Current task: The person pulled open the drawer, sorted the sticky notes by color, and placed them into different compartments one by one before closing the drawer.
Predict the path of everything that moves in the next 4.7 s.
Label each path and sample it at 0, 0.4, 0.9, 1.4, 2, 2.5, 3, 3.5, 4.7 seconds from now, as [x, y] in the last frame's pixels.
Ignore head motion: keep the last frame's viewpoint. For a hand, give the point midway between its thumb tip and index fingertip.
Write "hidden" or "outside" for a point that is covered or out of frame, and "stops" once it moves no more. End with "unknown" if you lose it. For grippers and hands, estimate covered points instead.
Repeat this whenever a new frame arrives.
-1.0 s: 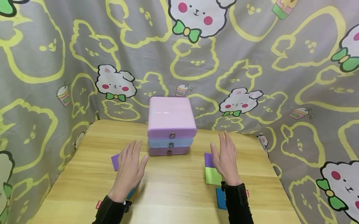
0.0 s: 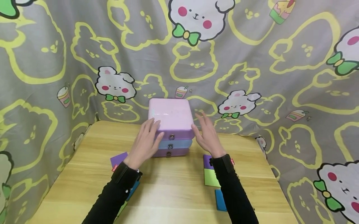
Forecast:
pink three-drawer organizer box: [171, 126] [171, 126] [170, 126] [171, 126] [173, 127] [174, 127] [176, 127] stops
right hand: [195, 120] [185, 120] [185, 120] [185, 122] [186, 125] [187, 127] stops

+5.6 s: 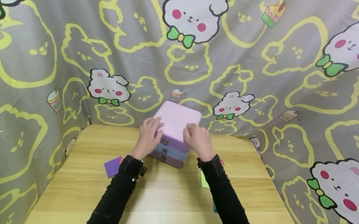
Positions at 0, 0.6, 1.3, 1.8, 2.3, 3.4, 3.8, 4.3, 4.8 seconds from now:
left hand: [162, 128] [162, 129] [162, 129] [162, 128] [161, 128] [165, 148] [166, 148] [165, 149] [162, 152]
right hand: [186, 130] [190, 117] [187, 109] [182, 106] stops

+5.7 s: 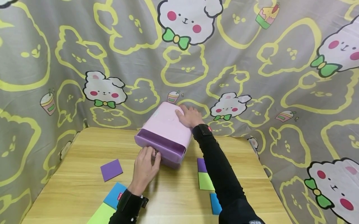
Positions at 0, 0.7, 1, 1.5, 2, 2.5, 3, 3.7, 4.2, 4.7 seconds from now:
left hand: [156, 157] [155, 159] [154, 159] [151, 159] [150, 161] [147, 163] [146, 165] stops

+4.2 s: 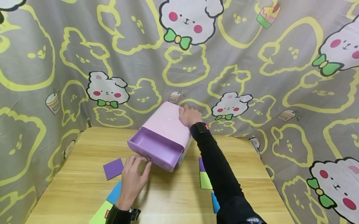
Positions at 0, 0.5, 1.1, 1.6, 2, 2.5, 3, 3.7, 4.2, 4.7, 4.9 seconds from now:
left hand: [148, 164] [146, 164] [129, 163] [120, 165] [115, 165] [113, 166] [115, 167] [113, 168] [113, 164] stops

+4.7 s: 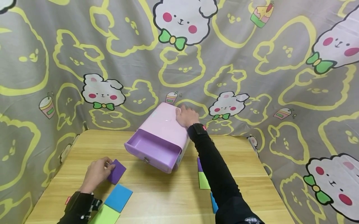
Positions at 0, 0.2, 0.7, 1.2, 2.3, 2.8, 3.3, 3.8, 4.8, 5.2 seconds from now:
purple sticky note pad: [116, 172] [116, 171] [113, 166] [109, 161] [105, 148] [113, 145] [122, 144] [128, 144] [141, 142] [147, 143]
left hand: [111, 167] [110, 167] [104, 162] [102, 159] [94, 146] [103, 143] [113, 141] [119, 141] [133, 140] [139, 142]

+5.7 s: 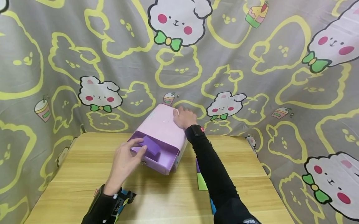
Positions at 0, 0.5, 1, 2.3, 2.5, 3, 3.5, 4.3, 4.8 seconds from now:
purple sticky note pad: [150, 146] [153, 147] [154, 148] [155, 149] stops
left hand: [144, 145] [148, 146] [150, 146] [150, 148] [150, 146] [150, 145] [149, 145] [146, 138] [140, 140]

